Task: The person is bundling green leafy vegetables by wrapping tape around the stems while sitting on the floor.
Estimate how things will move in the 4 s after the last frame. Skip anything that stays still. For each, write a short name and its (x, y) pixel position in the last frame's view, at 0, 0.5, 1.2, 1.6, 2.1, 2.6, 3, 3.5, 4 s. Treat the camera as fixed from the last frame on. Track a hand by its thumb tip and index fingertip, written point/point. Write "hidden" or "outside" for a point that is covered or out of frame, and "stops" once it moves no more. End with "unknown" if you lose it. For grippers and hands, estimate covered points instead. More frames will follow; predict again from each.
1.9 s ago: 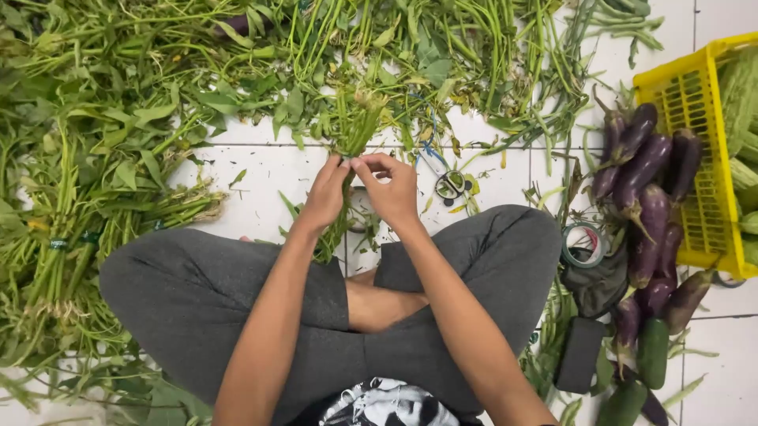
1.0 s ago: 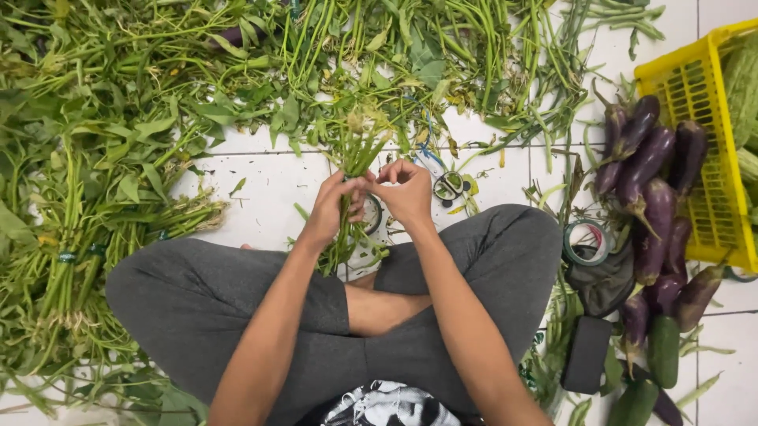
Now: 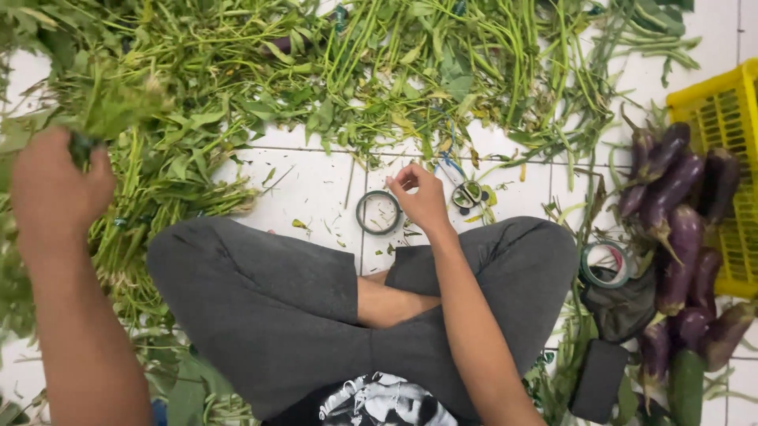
taped bundle of leafy greens: (80, 148) (152, 178) stops
bunch of long-stemmed leafy greens: (339, 19) (339, 19) (339, 19) (339, 19) (366, 18) (362, 27) (370, 19) (380, 28) (377, 17)
left hand: (95, 156)/(77, 162) (215, 192)/(194, 173) (353, 178)/(348, 165) (369, 88)/(359, 74) (390, 18)/outside (376, 22)/(366, 21) outside/(381, 14) (398, 42)/(383, 38) (380, 34)/(379, 29)
right hand: (390, 182)/(397, 185) (483, 191)/(486, 184) (467, 194)/(470, 187) (464, 193)/(467, 185) (456, 191)/(463, 187) (454, 191)/(461, 188) stops

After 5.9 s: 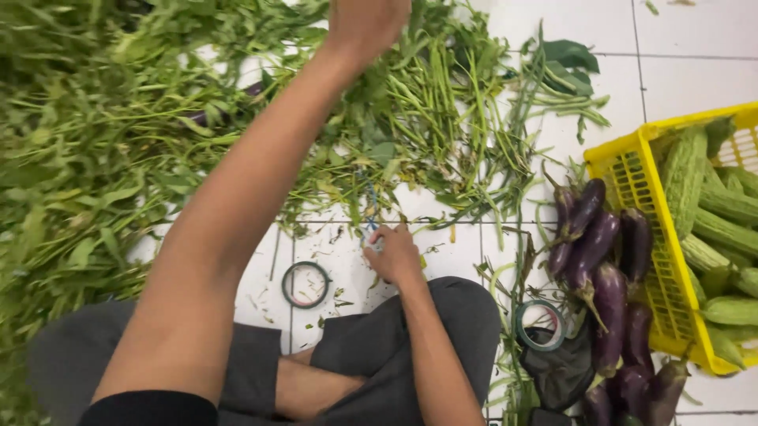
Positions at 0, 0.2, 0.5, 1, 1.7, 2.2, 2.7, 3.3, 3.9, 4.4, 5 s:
bunch of long-stemmed leafy greens: (377, 65) (311, 49) (83, 171) outside outside (318, 340) (311, 318) (305, 320) (298, 331) (301, 329) (298, 323)
small scissors: (374, 239) (379, 233) (382, 225) (384, 252) (414, 257) stops
left hand: (399, 19)/outside outside (51, 132)/(81, 110) outside/(77, 418) (208, 389)/(241, 343) (301, 300)/(322, 273) (276, 264)/(305, 254) (257, 265)/(275, 244) (264, 275)/(269, 246) (253, 266)/(269, 248) (239, 265)/(272, 242)
right hand: (367, 252)/(373, 247) (366, 247)/(374, 244) (370, 250)/(376, 246) (356, 311)/(357, 308) outside (322, 342)/(320, 329) (323, 318)/(314, 314) (331, 313)/(316, 305) (314, 313)/(317, 328) (315, 319)/(321, 330) (299, 317)/(303, 328)

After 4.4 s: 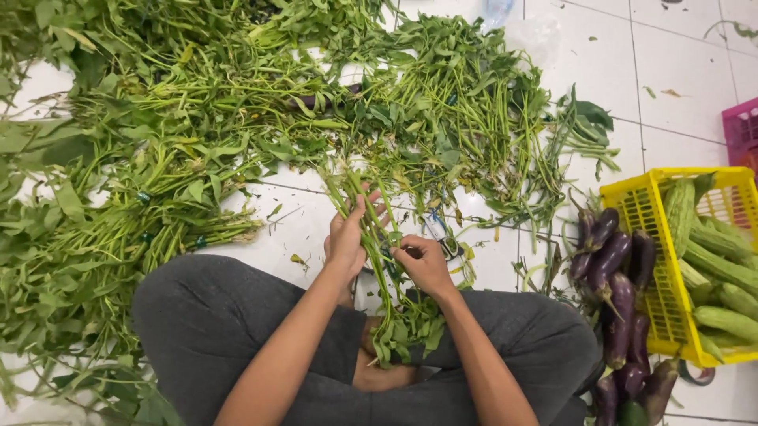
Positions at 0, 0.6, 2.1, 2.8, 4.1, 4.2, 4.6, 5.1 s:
bunch of long-stemmed leafy greens: (381, 254) (381, 248) (344, 232) (306, 202) (321, 228) (322, 225) (343, 223) (341, 221)
roll of green tape: hidden hidden hidden (374, 248) (375, 245) (387, 229) (418, 223) (406, 214)
left hand: (358, 195)/(365, 188) (349, 192)/(368, 184) (298, 182)/(314, 217) (348, 187)/(329, 184) (371, 197)/(350, 211) (362, 188)/(354, 212) (396, 241)/(377, 226) (409, 217)/(367, 220)
right hand: (392, 249)/(396, 258) (382, 244)/(382, 255) (371, 262)/(382, 231) (378, 250)/(381, 239) (385, 238)/(387, 228) (401, 226)/(399, 213) (429, 232)/(445, 220) (414, 221)/(430, 211)

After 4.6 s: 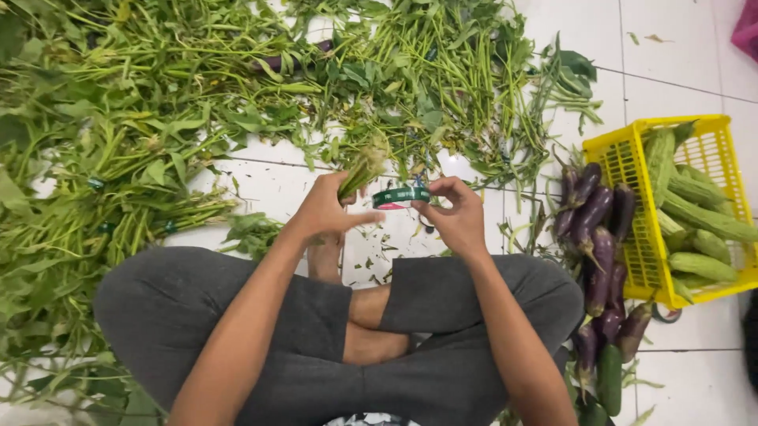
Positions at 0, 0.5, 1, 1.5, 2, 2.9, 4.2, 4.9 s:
roll of green tape: (400, 196) (387, 187) (385, 194) (388, 205) (388, 211) (373, 213) (385, 202) (381, 205)
left hand: (379, 218)/(357, 202) (391, 194)/(346, 199) (386, 199)/(364, 200) (378, 199)/(369, 202) (375, 206)/(373, 199) (369, 211)/(364, 201) (363, 199)/(355, 197) (363, 203)/(355, 197)
right hand: (413, 205)/(429, 192) (396, 194)/(413, 182) (397, 194)/(410, 181) (400, 195)/(408, 183) (403, 195)/(408, 184) (382, 211)/(389, 204) (390, 209)/(392, 193) (385, 210)/(385, 197)

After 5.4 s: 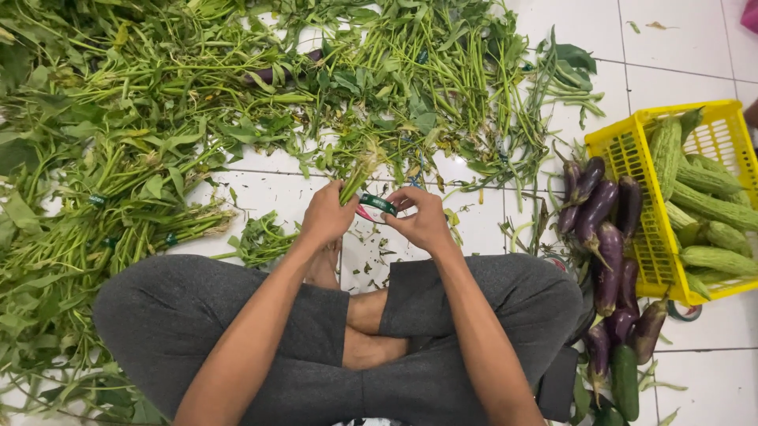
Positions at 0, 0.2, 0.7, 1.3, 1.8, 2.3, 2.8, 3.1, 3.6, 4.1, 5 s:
bunch of long-stemmed leafy greens: (322, 211) (321, 211) (323, 218) (326, 210) (330, 213) (319, 210) (316, 209) (318, 209) (320, 210) (314, 206) (307, 206)
roll of green tape: (377, 208) (376, 207) (379, 214) (367, 232) (372, 230) (361, 236) (373, 232) (361, 232) (360, 219) (370, 231) (376, 218)
left hand: (354, 201)/(349, 201) (349, 197)/(348, 199) (350, 199)/(343, 198) (357, 196)/(359, 199) (361, 203)/(366, 192) (344, 212)/(368, 196) (335, 208)/(368, 194) (333, 207)/(368, 193) (340, 199)/(367, 196) (338, 199)/(361, 194) (334, 183)/(336, 190)
right hand: (385, 216)/(389, 200) (388, 215)/(391, 200) (386, 219)/(388, 186) (366, 210)/(361, 195) (381, 195)/(364, 198) (364, 208)/(363, 181) (376, 222)/(370, 205) (376, 226)/(365, 209) (369, 222)/(364, 194) (376, 212)/(374, 217) (374, 216)/(376, 212)

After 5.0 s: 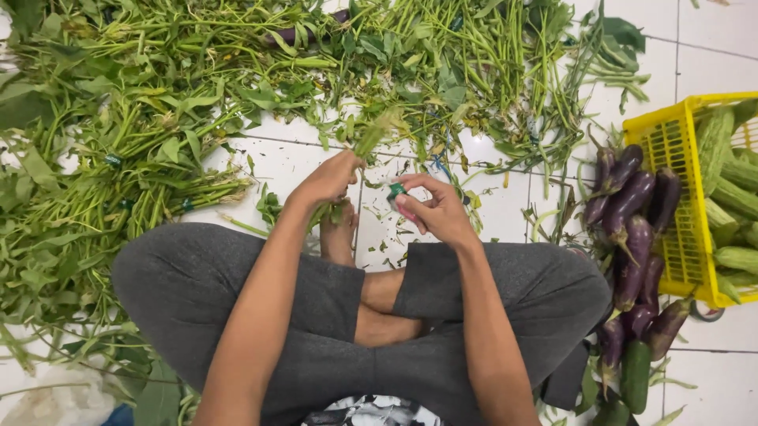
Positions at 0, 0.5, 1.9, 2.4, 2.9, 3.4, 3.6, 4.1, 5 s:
bunch of long-stemmed leafy greens: (329, 180) (355, 204) (363, 192) (368, 184) (382, 201) (364, 208) (359, 206) (351, 198) (359, 175)
roll of green tape: (402, 199) (401, 207) (402, 209) (398, 188) (403, 216) (409, 180) (404, 178) (404, 176) (401, 181)
left hand: (359, 157)/(360, 165) (381, 180)/(379, 184) (380, 169)/(388, 171) (386, 162)/(381, 159) (412, 199)/(397, 192) (400, 216)/(386, 199) (396, 213)/(384, 198) (376, 187)/(379, 182) (376, 153)/(373, 155)
right hand: (399, 196)/(402, 192) (391, 199)/(397, 195) (394, 191)/(396, 189) (391, 196)/(400, 183) (435, 201)/(402, 181) (415, 195)/(424, 154) (407, 197)/(417, 160) (415, 200)/(420, 167) (408, 205)/(416, 199)

